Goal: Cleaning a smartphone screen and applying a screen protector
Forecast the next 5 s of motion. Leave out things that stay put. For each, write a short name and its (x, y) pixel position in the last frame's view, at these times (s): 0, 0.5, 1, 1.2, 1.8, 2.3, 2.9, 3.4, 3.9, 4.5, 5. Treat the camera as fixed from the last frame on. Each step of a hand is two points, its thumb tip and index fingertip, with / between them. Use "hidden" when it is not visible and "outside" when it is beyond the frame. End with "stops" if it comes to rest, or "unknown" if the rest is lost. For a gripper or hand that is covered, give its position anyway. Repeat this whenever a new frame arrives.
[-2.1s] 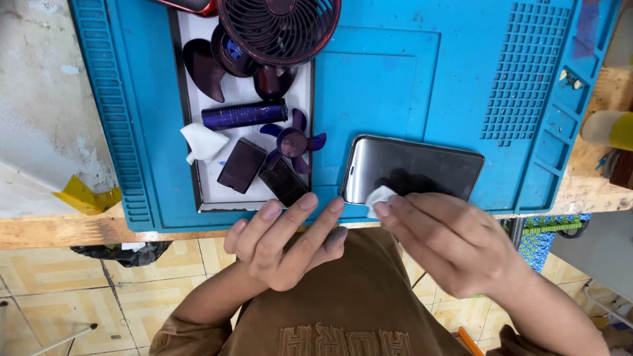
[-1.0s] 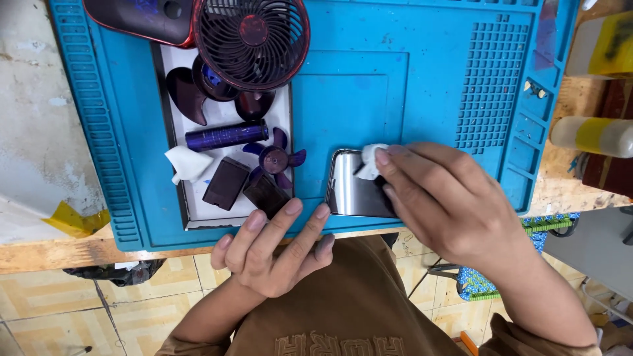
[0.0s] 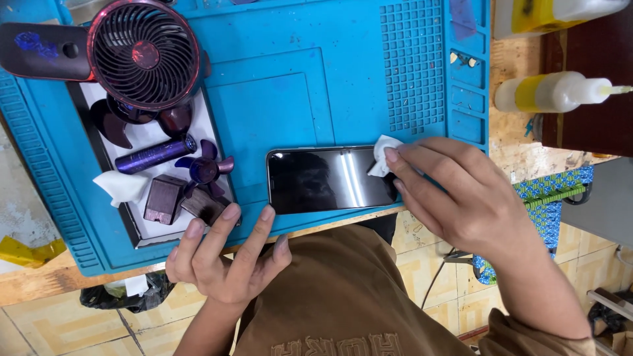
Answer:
white cleaning wipe: (383, 156) (376, 153) (394, 146) (412, 166) (401, 182) (402, 169) (371, 199) (487, 246) (452, 220) (446, 211) (446, 208)
left hand: (285, 241)/(269, 215) (284, 242)/(270, 215) (284, 244)/(268, 215) (283, 244)/(268, 215) (285, 245)/(268, 215) (284, 247)/(267, 214) (284, 245)/(267, 215) (297, 209)/(283, 141) (304, 210)/(288, 159) (297, 221)/(308, 202) (314, 243)/(312, 200)
right hand: (399, 179)/(392, 154) (398, 175)/(389, 149) (407, 180)/(397, 148) (399, 209)/(400, 183) (391, 224)/(383, 200) (400, 207)/(397, 181) (382, 249)/(360, 222) (477, 269)/(499, 261) (433, 240)/(442, 232) (427, 237)/(437, 227) (426, 234)/(436, 226)

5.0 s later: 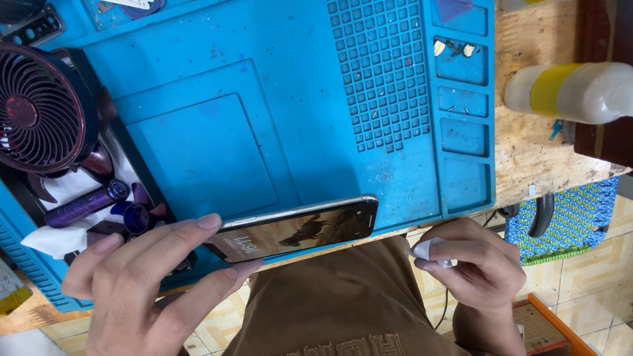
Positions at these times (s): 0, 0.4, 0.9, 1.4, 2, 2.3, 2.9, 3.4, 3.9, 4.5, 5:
black smartphone: (289, 228) (289, 217) (290, 212) (285, 212) (313, 215) stops
white cleaning wipe: (429, 251) (420, 249) (427, 262) (496, 174) stops
left hand: (225, 338)/(252, 254) (254, 256)/(200, 281) (259, 258)/(202, 267) (258, 252)/(216, 227) (277, 262)/(232, 203) (358, 251)/(318, 178) (360, 233)/(331, 175) (355, 225)/(332, 174) (300, 247)/(259, 182) (295, 246)/(261, 189) (360, 231)/(351, 184)
right hand: (418, 263)/(429, 254) (411, 258)/(425, 249) (434, 274)/(444, 258) unknown

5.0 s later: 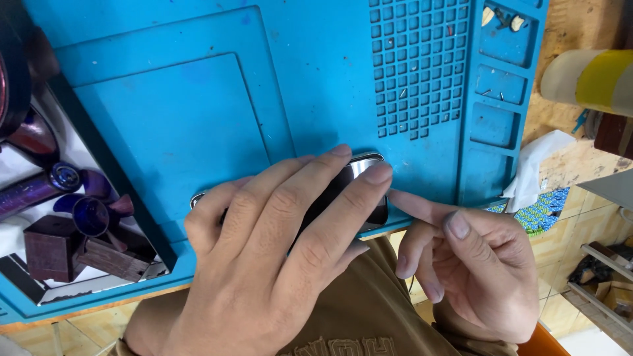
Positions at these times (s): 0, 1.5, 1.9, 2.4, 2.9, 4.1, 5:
left hand: (377, 227)/(376, 173) (389, 210)/(390, 161) (384, 216)/(381, 152) (376, 207)/(380, 151) (365, 212)/(363, 143) (381, 219)/(361, 148) (358, 195)/(364, 151)
right hand: (455, 222)/(401, 196) (471, 217)/(420, 186) (459, 176)/(405, 158) (449, 176)/(400, 161) (450, 177)/(395, 159) stops

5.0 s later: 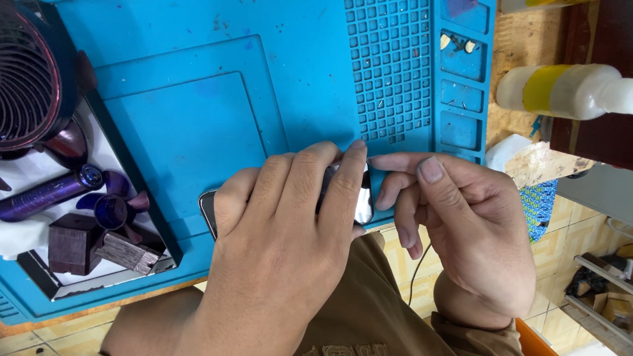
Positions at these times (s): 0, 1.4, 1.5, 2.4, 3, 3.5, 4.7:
black smartphone: (316, 201) (314, 191) (313, 191) (309, 190) (313, 190) (310, 190) (308, 195)
left hand: (351, 185)/(355, 146) (352, 233)/(354, 161) (351, 230)/(353, 160) (354, 227)/(357, 160) (359, 226)/(351, 165) (359, 227)/(352, 165) (362, 235)/(363, 172)
right hand: (430, 164)/(380, 157) (376, 234)/(410, 211) (372, 232)/(408, 221) (379, 243)/(422, 220) (374, 243)/(410, 212) (371, 239)/(411, 219) (373, 236)/(423, 215)

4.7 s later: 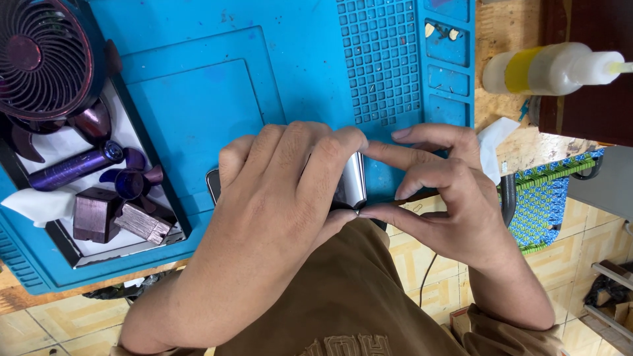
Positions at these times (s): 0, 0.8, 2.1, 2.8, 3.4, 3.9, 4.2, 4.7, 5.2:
black smartphone: (307, 180) (282, 189) stops
clear glass screen protector: (348, 179) (293, 187) (314, 189) (317, 192) (307, 189) (327, 189) (344, 185) (347, 187) (353, 190)
left hand: (355, 214)/(351, 148) (256, 232)/(225, 183) (198, 229)/(199, 200) (202, 228)/(202, 202) (208, 226)/(211, 198) (180, 213)/(190, 207) (165, 223)/(175, 213) (162, 229)/(176, 215) (162, 222)/(180, 212)
right hand: (365, 215)/(410, 191) (366, 216)/(413, 214) (378, 216)/(425, 211) (381, 220)/(426, 211) (374, 212)/(430, 218) (389, 212)/(425, 200) (398, 205)/(436, 204) stops

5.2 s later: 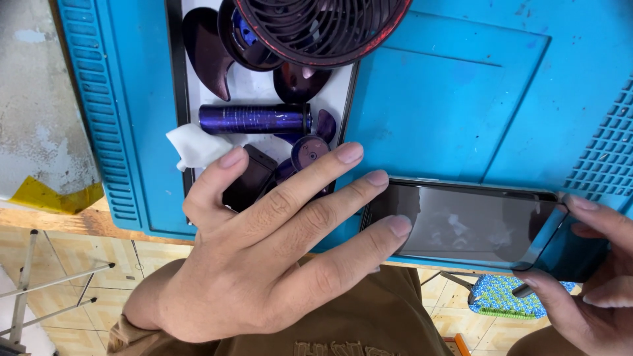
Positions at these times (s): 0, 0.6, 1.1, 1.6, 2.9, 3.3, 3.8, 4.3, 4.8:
left hand: (370, 233)/(394, 228) (387, 227)/(403, 230) (391, 232)/(399, 234) (389, 235)/(400, 237) (394, 234)/(394, 241) (392, 233)/(391, 237) (389, 236)/(391, 241) (389, 237)/(389, 243) (388, 239)/(388, 245)
right hand: (527, 272)/(581, 289) (526, 270)/(571, 249) (525, 272)/(586, 206) (524, 277)/(588, 210) (527, 278)/(590, 215) (528, 281)/(586, 242) (534, 271)/(581, 289) (531, 277)/(591, 292) (526, 279)/(591, 211)

